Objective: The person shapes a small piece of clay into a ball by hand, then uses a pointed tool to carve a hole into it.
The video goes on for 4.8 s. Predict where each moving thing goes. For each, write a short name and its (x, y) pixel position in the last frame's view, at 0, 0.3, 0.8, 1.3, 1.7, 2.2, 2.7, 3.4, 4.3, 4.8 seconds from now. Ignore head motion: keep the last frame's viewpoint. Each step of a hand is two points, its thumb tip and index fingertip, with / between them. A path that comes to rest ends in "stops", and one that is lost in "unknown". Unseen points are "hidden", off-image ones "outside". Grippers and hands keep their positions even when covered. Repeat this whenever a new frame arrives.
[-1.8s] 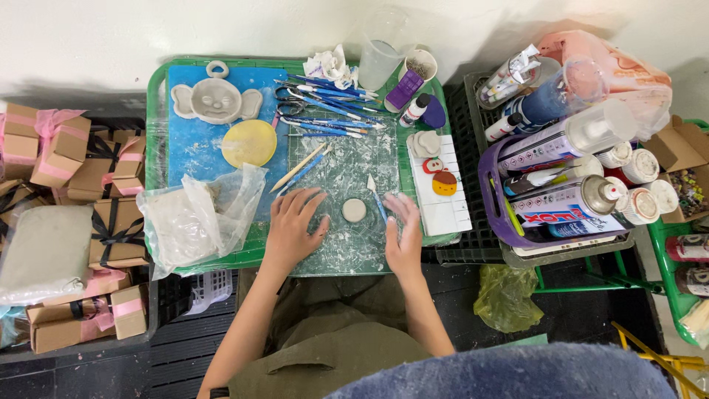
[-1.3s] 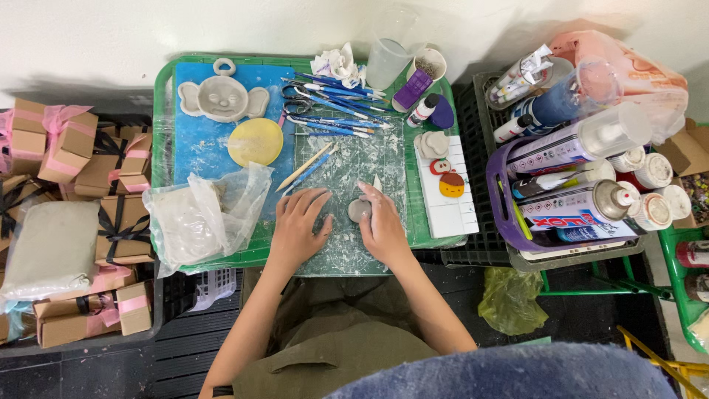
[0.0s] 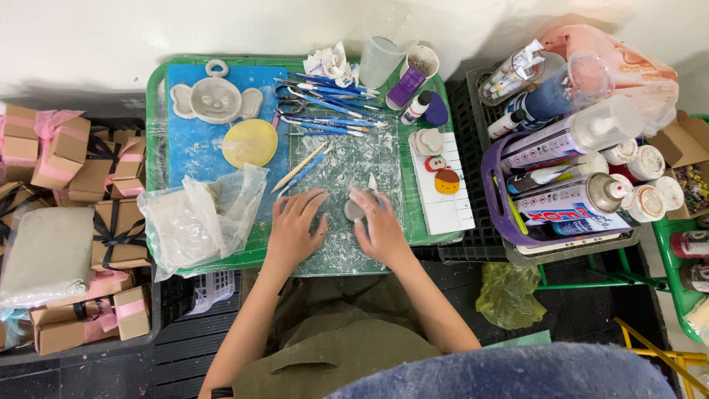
blue clay knife with white blade: (377, 195) (377, 195) (377, 195) (377, 195) (387, 200) (403, 221) (396, 217) (388, 230) (384, 240) (400, 240)
left hand: (323, 218)/(326, 193) (323, 217)/(325, 193) (324, 217)/(325, 194) (350, 233)/(346, 200) (342, 228)/(337, 197) (345, 228)/(340, 198) (348, 224)/(342, 197) stops
right hand: (357, 220)/(353, 194) (360, 233)/(352, 220) (367, 228)/(360, 208) (379, 222)/(383, 198) (387, 211)/(394, 197) (405, 231)/(404, 219) (399, 227)/(395, 217) (389, 242)/(386, 229) (375, 244)/(379, 237) (405, 246)/(401, 239)

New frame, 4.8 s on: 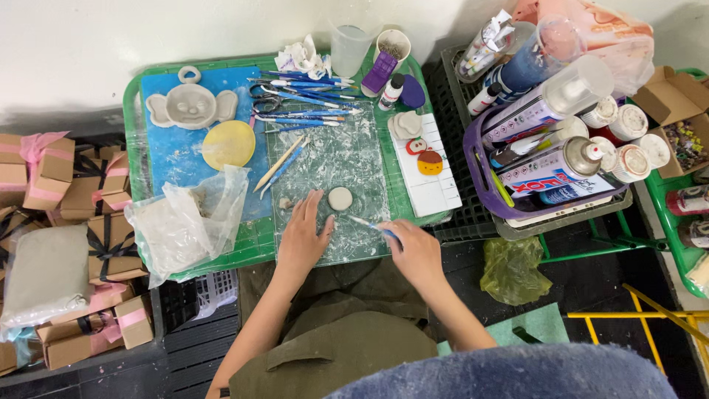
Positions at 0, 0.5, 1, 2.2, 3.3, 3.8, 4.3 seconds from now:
round gray clay disc: (340, 198) (340, 198) (340, 198) (342, 195) (354, 206) (409, 200) (439, 196)
blue clay knife with white blade: (378, 228) (368, 216) (367, 219) (363, 207) (362, 196) stops
left hand: (332, 218)/(318, 191) (330, 219)/(319, 192) (331, 220)/(319, 193) (343, 212)/(327, 181) (352, 222)/(346, 192) (404, 218)/(405, 187) (433, 210)/(436, 185)
right hand: (386, 234)/(381, 228) (370, 220)/(370, 216) (370, 224)/(368, 221) (365, 210)/(364, 209) (384, 201)/(367, 189) (454, 216)/(451, 200) (479, 227)/(474, 214)

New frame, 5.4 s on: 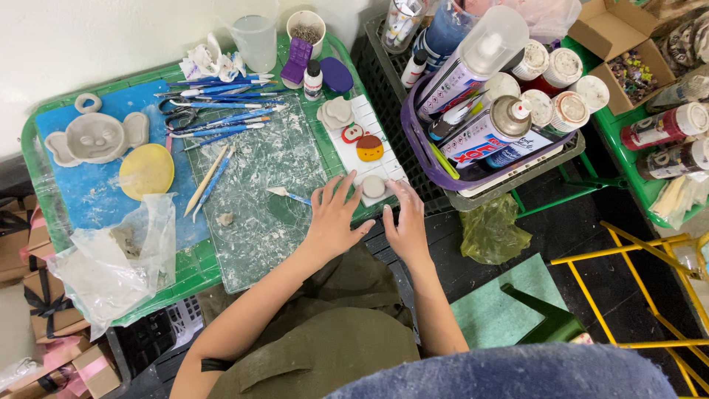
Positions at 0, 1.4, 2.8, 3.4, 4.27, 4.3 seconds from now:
left hand: (370, 225)/(358, 189) (370, 233)/(360, 201) (369, 224)/(357, 187) (370, 223)/(358, 187) (260, 227)/(237, 198) (243, 228)/(217, 201)
right hand: (386, 208)/(390, 183) (390, 208)/(401, 182) (391, 204)/(385, 188) (394, 204)/(386, 184) (400, 202)/(399, 167) (391, 204)/(388, 169)

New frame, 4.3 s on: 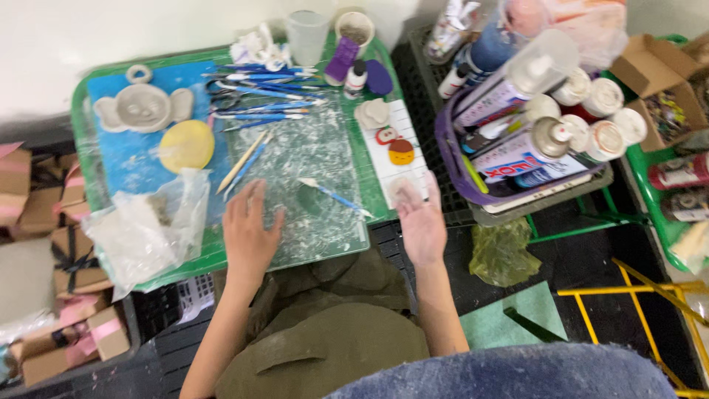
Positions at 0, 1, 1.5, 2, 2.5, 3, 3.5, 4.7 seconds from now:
blue clay knife with white blade: (336, 197) (336, 197) (336, 197) (336, 200) (313, 209) (321, 190) (313, 200) (332, 209)
clay block in open plastic bag: (146, 232) (150, 239) (166, 231) (150, 233) (152, 231) (156, 237) (154, 236) (145, 241)
small gray clay scrap: hidden (252, 204) (280, 195) (284, 206) stops
left hand: (281, 210)/(261, 180) (146, 250)/(54, 241) (134, 261)/(76, 249) (142, 250)/(63, 245) (148, 247)/(120, 237) (131, 259)/(117, 261) (129, 259)/(114, 265) (241, 239)/(232, 218)
right hand: (428, 205)/(427, 171) (243, 219)/(232, 204) (257, 217)/(257, 193) (323, 206)/(323, 190) (303, 214)/(300, 190) (309, 199)/(306, 177) (301, 215)/(297, 201) (319, 223)/(317, 211)

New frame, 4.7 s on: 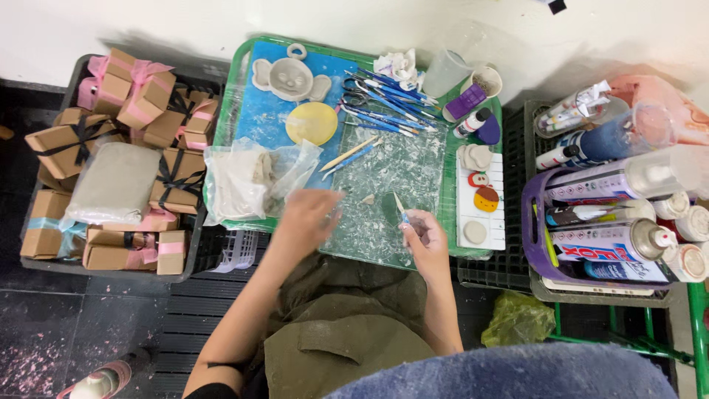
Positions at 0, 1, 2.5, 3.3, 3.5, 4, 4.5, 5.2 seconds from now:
blue clay knife with white blade: (405, 221) (412, 230) (384, 213) (292, 160) (285, 158) (268, 154) (262, 156) (260, 186)
left hand: (340, 212)/(344, 191) (367, 226)/(362, 195) (287, 194)/(277, 169) (247, 182)/(242, 152) stops
right hand: (404, 227)/(406, 215) (419, 228)/(412, 213) (384, 213)/(375, 208) (279, 159)/(275, 154) (275, 159)/(273, 156) (260, 155)/(264, 156) (256, 159)/(261, 156) (260, 187)/(259, 177)

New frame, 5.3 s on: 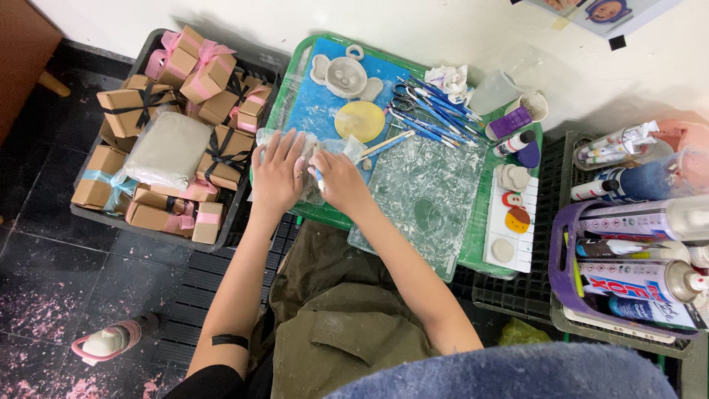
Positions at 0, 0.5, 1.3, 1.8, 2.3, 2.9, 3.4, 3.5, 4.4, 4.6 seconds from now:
blue clay knife with white blade: (315, 172) (351, 157) (333, 179) (324, 191) (346, 177) (373, 157) (328, 190) (327, 193) (411, 191) (416, 190)
right hand: (310, 171)/(314, 163) (340, 155)/(336, 152) (323, 164)/(329, 167) (320, 183)/(322, 178) (334, 164)/(331, 169) (364, 143)/(364, 149) (320, 181)/(328, 180) (318, 184)/(326, 182) (408, 189)/(408, 177) (420, 196)/(410, 179)

